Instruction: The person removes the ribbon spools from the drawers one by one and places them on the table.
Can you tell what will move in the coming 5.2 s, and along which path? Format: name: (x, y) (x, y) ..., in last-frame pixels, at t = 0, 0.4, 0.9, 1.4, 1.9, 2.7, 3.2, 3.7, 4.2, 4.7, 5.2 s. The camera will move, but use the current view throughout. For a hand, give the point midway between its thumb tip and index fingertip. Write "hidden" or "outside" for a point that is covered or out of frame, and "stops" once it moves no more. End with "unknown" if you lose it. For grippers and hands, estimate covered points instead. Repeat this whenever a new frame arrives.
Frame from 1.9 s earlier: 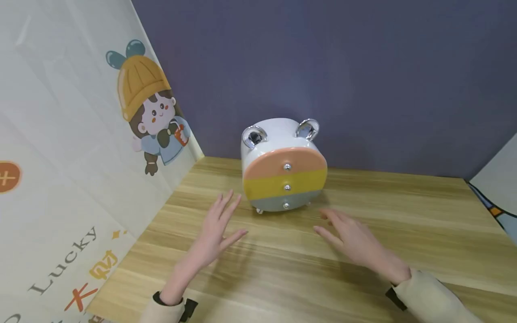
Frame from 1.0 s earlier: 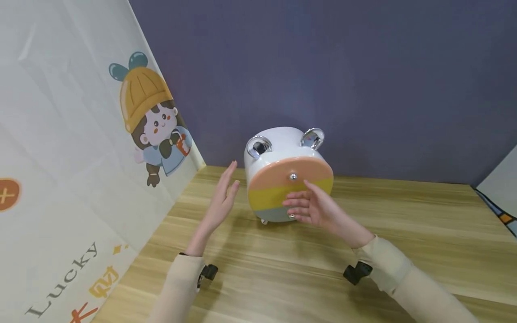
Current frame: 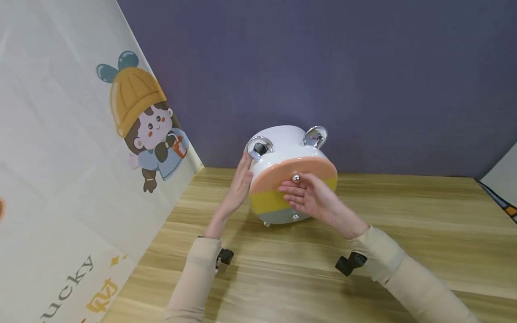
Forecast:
orange drawer with silver knob: (294, 172) (294, 173) (294, 174) (295, 176) (296, 179) (299, 187) (302, 190) (303, 194) (305, 198) (298, 204) (298, 204)
right hand: (294, 179) (295, 177) (295, 178) (297, 183) (300, 188) (304, 199) (307, 206) (309, 211) (312, 215) (310, 231) (294, 196)

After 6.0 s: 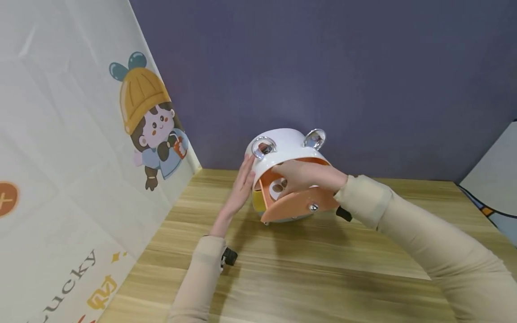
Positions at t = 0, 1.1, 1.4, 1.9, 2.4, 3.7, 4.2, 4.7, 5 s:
white ribbon spool with brown circles: (279, 188) (278, 185) (283, 176) (322, 155) (369, 177) (315, 260) (303, 267) stops
right hand: (277, 190) (284, 191) (287, 182) (319, 163) (365, 176) (312, 264) (302, 274) stops

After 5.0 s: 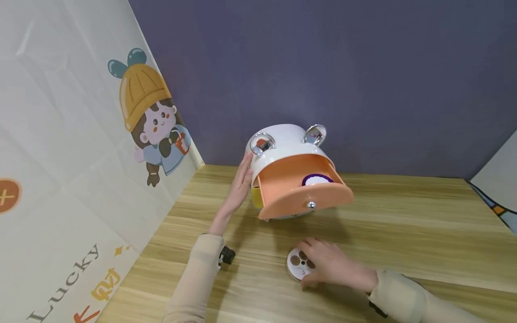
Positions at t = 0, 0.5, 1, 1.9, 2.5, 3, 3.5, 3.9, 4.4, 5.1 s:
purple ribbon spool: (317, 180) (317, 180) (317, 180) (316, 180) (315, 180) (314, 178) (320, 172) (340, 161) (376, 176) (367, 222)
right hand: (301, 270) (295, 259) (302, 184) (316, 181) (314, 184) (311, 185) (321, 174) (342, 161) (377, 178) (369, 224)

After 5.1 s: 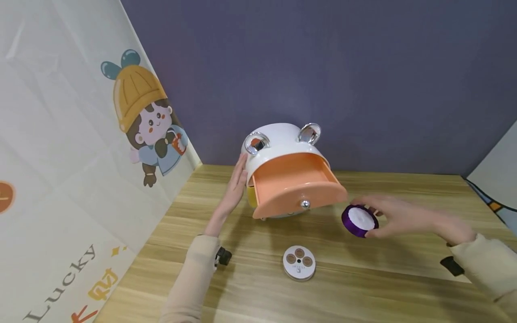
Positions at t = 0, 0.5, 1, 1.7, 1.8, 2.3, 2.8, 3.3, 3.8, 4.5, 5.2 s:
orange drawer with silver knob: (296, 188) (296, 188) (296, 188) (296, 188) (296, 188) (296, 188) (297, 190) (295, 189) (294, 181) (289, 172) (288, 169)
purple ribbon spool: (360, 221) (348, 245) (343, 254) (341, 257) stops
right hand: (362, 223) (351, 246) (344, 255) (342, 258) (342, 258) (321, 242) (302, 212) (299, 206) (296, 195) (290, 180) (289, 175)

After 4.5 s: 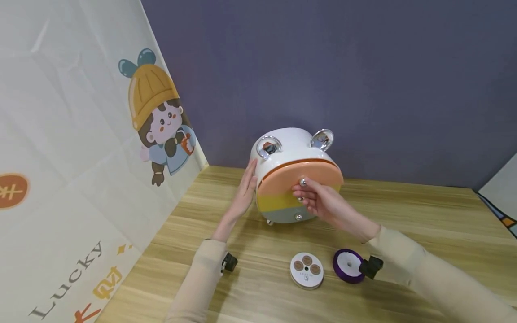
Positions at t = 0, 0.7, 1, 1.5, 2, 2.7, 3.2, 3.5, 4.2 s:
yellow drawer with silver knob: (285, 201) (285, 201) (285, 201) (285, 201) (305, 195) (307, 198) (310, 200) (311, 205) (313, 213)
right hand: (302, 184) (301, 180) (305, 188) (308, 201) (303, 200) (304, 203) (306, 208) (309, 215) (313, 227)

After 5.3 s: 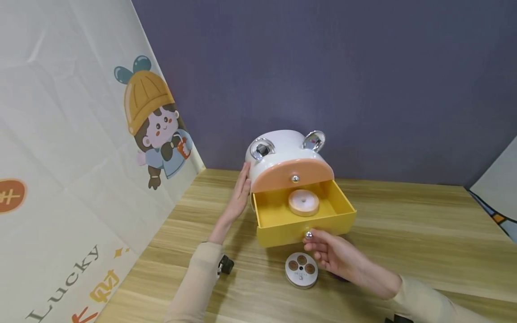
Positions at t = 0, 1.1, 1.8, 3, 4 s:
right hand: (310, 237) (315, 244) (311, 206) (301, 207) (313, 208)

